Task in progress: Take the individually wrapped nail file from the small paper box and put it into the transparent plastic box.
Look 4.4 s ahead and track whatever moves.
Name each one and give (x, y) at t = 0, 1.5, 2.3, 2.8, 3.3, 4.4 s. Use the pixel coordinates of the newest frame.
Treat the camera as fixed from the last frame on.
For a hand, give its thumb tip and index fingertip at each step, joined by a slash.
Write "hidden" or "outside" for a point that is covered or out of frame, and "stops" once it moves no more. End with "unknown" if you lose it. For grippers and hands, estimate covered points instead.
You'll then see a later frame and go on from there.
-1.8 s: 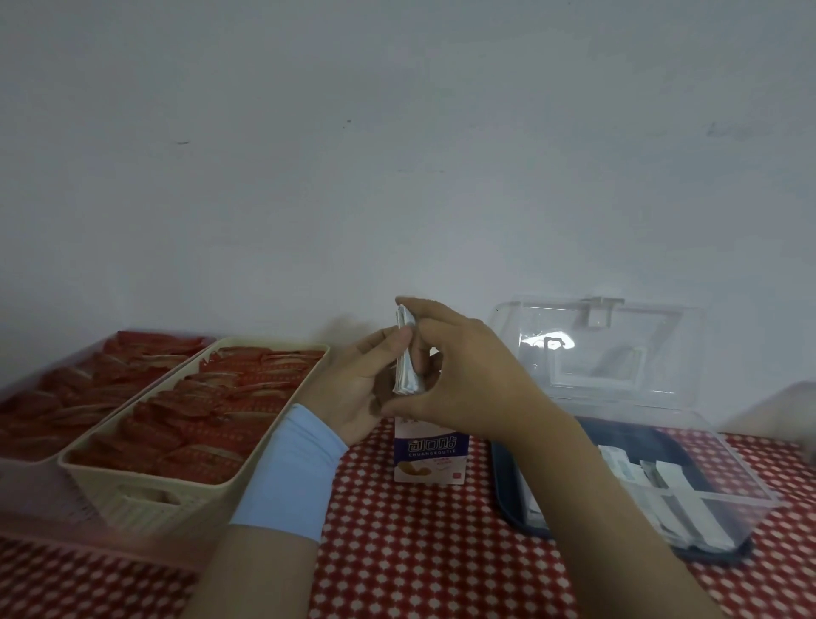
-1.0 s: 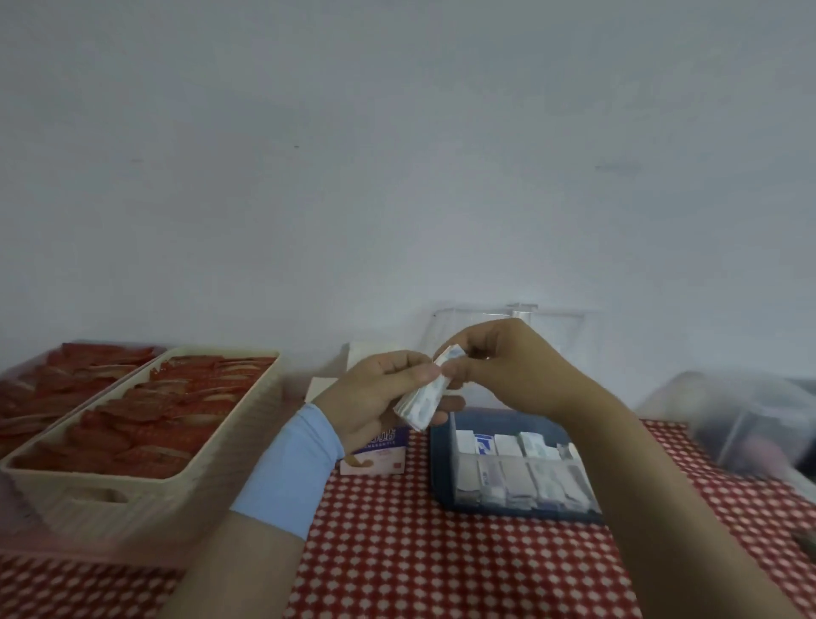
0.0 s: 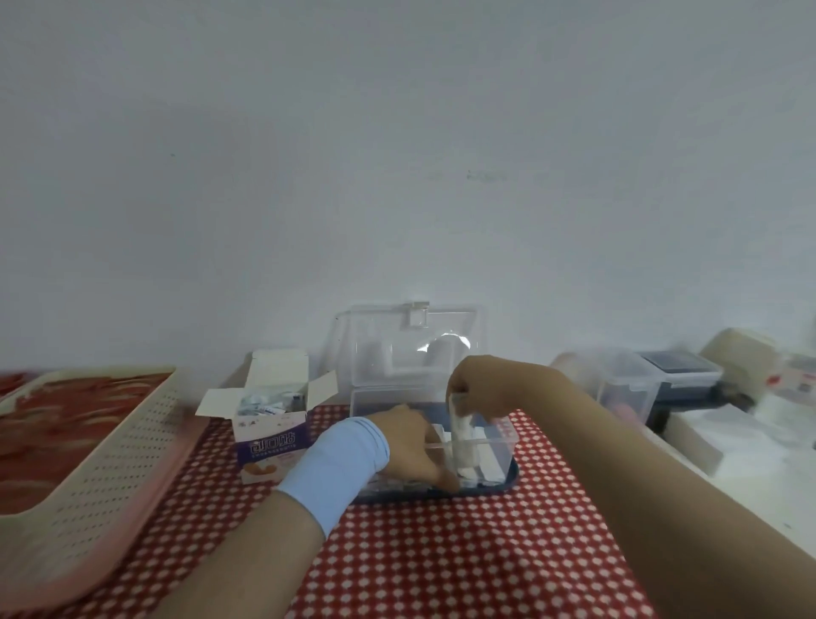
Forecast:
bunch of white wrapped nail files: (462, 438) (471, 452) stops
bunch of blue-printed wrapped nail files: hidden hidden hidden (279, 399) (253, 381) (225, 368)
left hand: (466, 485)/(432, 476) (442, 445)/(448, 405) (263, 385)/(272, 374) (243, 373)/(266, 369) (264, 367)/(258, 365) (233, 355)/(225, 364)
right hand: (461, 406)/(452, 409) (465, 371)/(442, 384) (298, 380)/(295, 380) (284, 391)/(272, 387) (269, 351)/(256, 347) (273, 379)/(269, 384)

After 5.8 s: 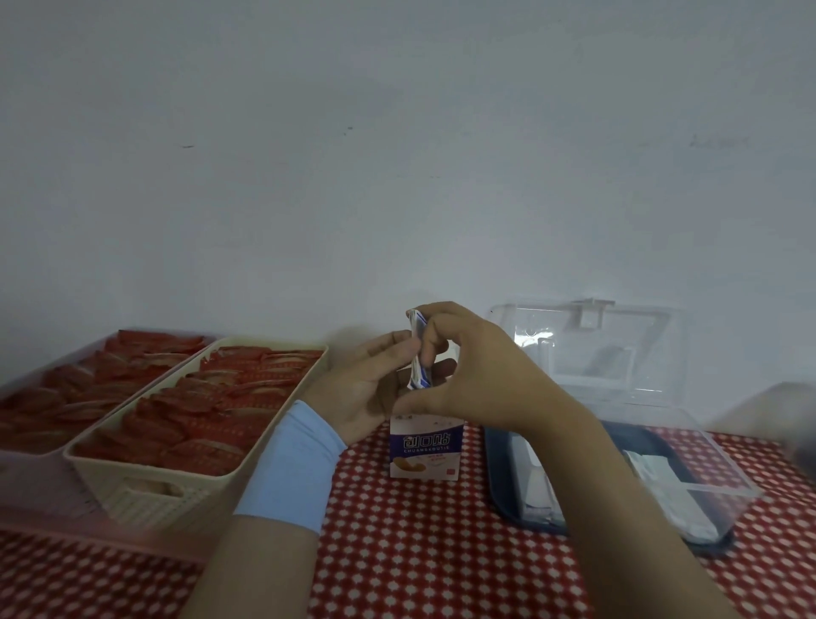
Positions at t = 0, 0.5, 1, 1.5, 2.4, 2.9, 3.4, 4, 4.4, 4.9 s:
bunch of blue-printed wrapped nail files: (418, 351) (422, 366) (493, 393) (616, 385) (692, 504) (688, 504) (683, 494) stops
left hand: (419, 341)/(438, 337) (423, 355)/(447, 351) (498, 375)/(516, 378) (611, 388)/(608, 385) (693, 531)/(653, 521) (675, 531)/(667, 501) (686, 505)/(659, 471) (445, 370)/(453, 365) (410, 382)/(423, 366) (391, 378)/(417, 370)
right hand: (394, 408)/(427, 370) (436, 334)/(435, 333) (510, 354)/(507, 361) (638, 352)/(632, 359) (668, 457)/(662, 443) (683, 442)/(664, 427) (694, 445)/(670, 447) (540, 359)/(510, 366) (448, 374)/(432, 376) (400, 388)/(395, 394)

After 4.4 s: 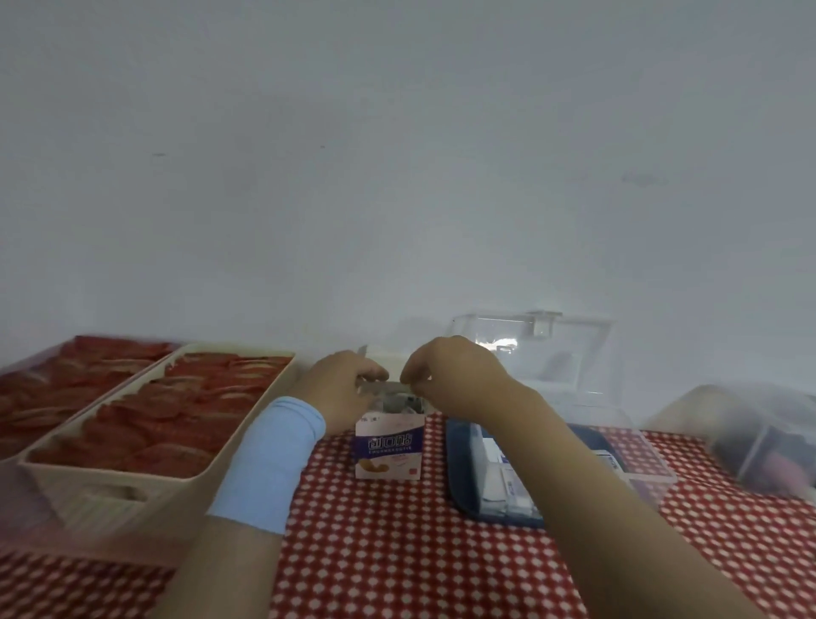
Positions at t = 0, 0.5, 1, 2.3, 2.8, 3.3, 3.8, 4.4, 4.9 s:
bunch of white wrapped nail files: hidden hidden (383, 385) (392, 373) (402, 378) (421, 351) (396, 348) (387, 351) (416, 368)
left hand: (377, 386)/(390, 371) (359, 383)/(384, 375) (382, 379)/(382, 379) (391, 369)/(392, 359) (386, 366)/(389, 368) (391, 371)/(384, 357) (393, 331)/(419, 341) (392, 339)/(412, 350) (424, 354)/(440, 359)
right hand: (413, 378)/(398, 380) (368, 392)/(362, 397) (380, 368)/(385, 371) (384, 368)/(401, 352) (398, 363)/(399, 353) (423, 335)/(426, 331) (402, 326)/(393, 313) (367, 403)/(399, 373) (391, 417)/(429, 391)

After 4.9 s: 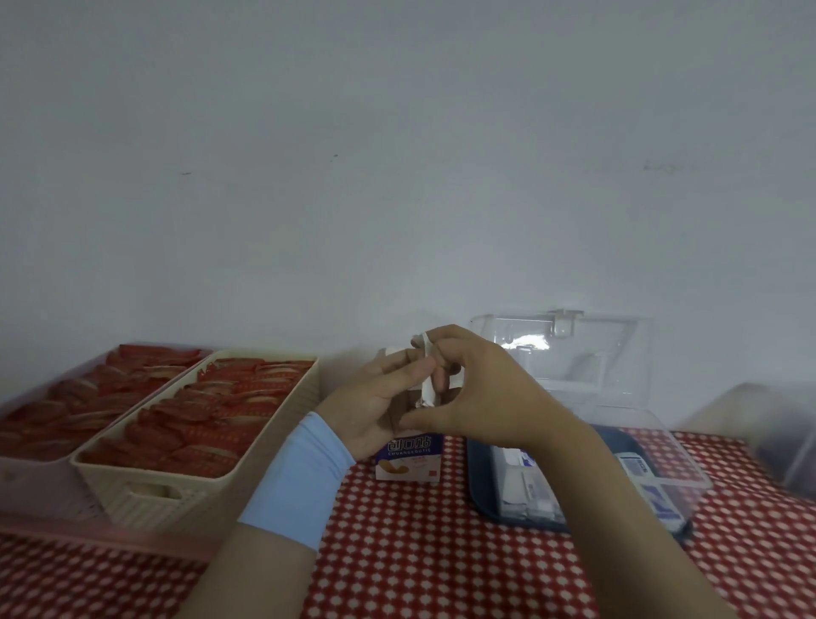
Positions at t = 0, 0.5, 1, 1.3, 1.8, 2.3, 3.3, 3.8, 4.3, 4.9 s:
bunch of white wrapped nail files: (427, 371) (471, 419) (534, 396) (556, 391) (612, 428) (626, 397) (627, 490) (633, 493) (621, 485) (621, 485)
left hand: (435, 357)/(452, 361) (477, 404)/(493, 395) (531, 362)/(544, 367) (552, 368)/(582, 384) (626, 404)/(643, 415) (624, 376)/(635, 391) (625, 487)/(628, 478) (636, 498)/(623, 501) (475, 353)/(492, 354) (387, 382)/(402, 372)
right hand: (403, 420)/(441, 394) (495, 367)/(482, 373) (535, 449)/(541, 378) (557, 455)/(580, 417) (632, 389)/(618, 398) (653, 369)/(636, 373) (612, 445)/(611, 448) (634, 440)/(621, 445) (541, 365)/(518, 373) (413, 381)/(421, 361)

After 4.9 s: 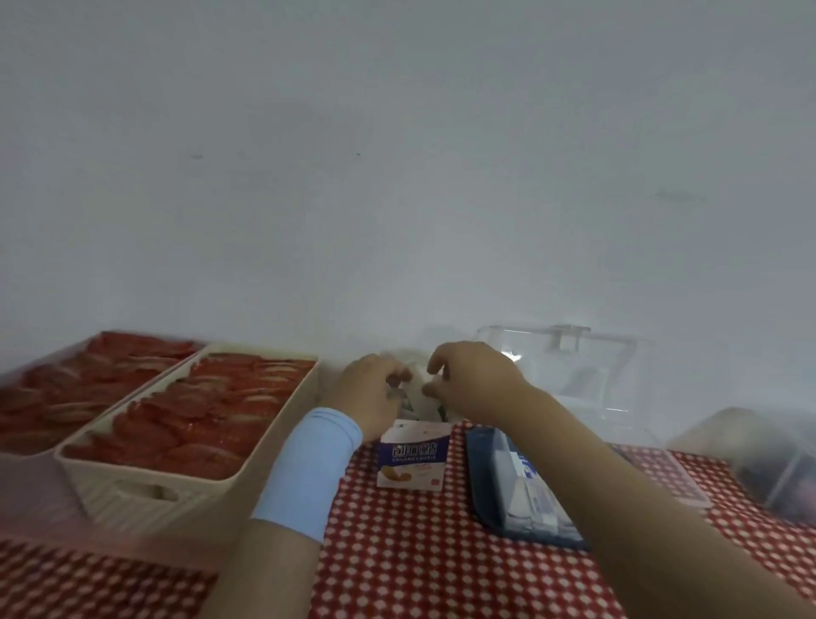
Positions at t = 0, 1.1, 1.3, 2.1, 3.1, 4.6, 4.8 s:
bunch of white wrapped nail files: (422, 393) (408, 353) (410, 355) (413, 353) (375, 353) (419, 365) (406, 363)
left hand: (396, 387)/(410, 378) (397, 372)/(391, 365) (401, 358)/(409, 369) (422, 343)/(432, 353) (386, 343)/(378, 350) (412, 358)/(428, 360) (404, 350)/(421, 351)
right hand: (423, 388)/(429, 367) (408, 358)/(405, 351) (411, 359)/(409, 353) (387, 403)/(423, 372) (404, 403)/(407, 401) (416, 339)/(411, 328) (414, 351)/(426, 338)

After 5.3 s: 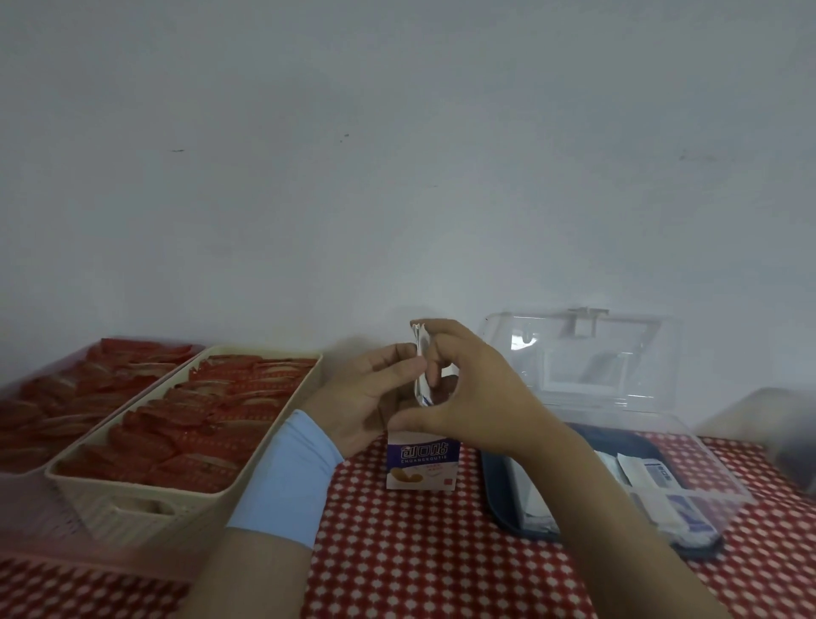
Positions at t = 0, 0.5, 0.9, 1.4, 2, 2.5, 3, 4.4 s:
bunch of white wrapped nail files: (422, 365) (497, 397) (588, 408) (624, 385) (628, 399) (596, 473) (598, 495) (594, 491)
left hand: (427, 360)/(440, 354) (502, 390)/(520, 385) (592, 412)/(610, 416) (634, 383)/(639, 391) (628, 408)/(638, 407) (583, 435)/(581, 448) (605, 504)/(571, 510) (615, 508)/(592, 494)
right hand: (389, 425)/(435, 388) (508, 363)/(496, 328) (594, 383)/(585, 384) (614, 454)/(645, 408) (642, 370)/(635, 377) (578, 425)/(594, 445) (578, 450)/(586, 458) (609, 466)/(594, 444)

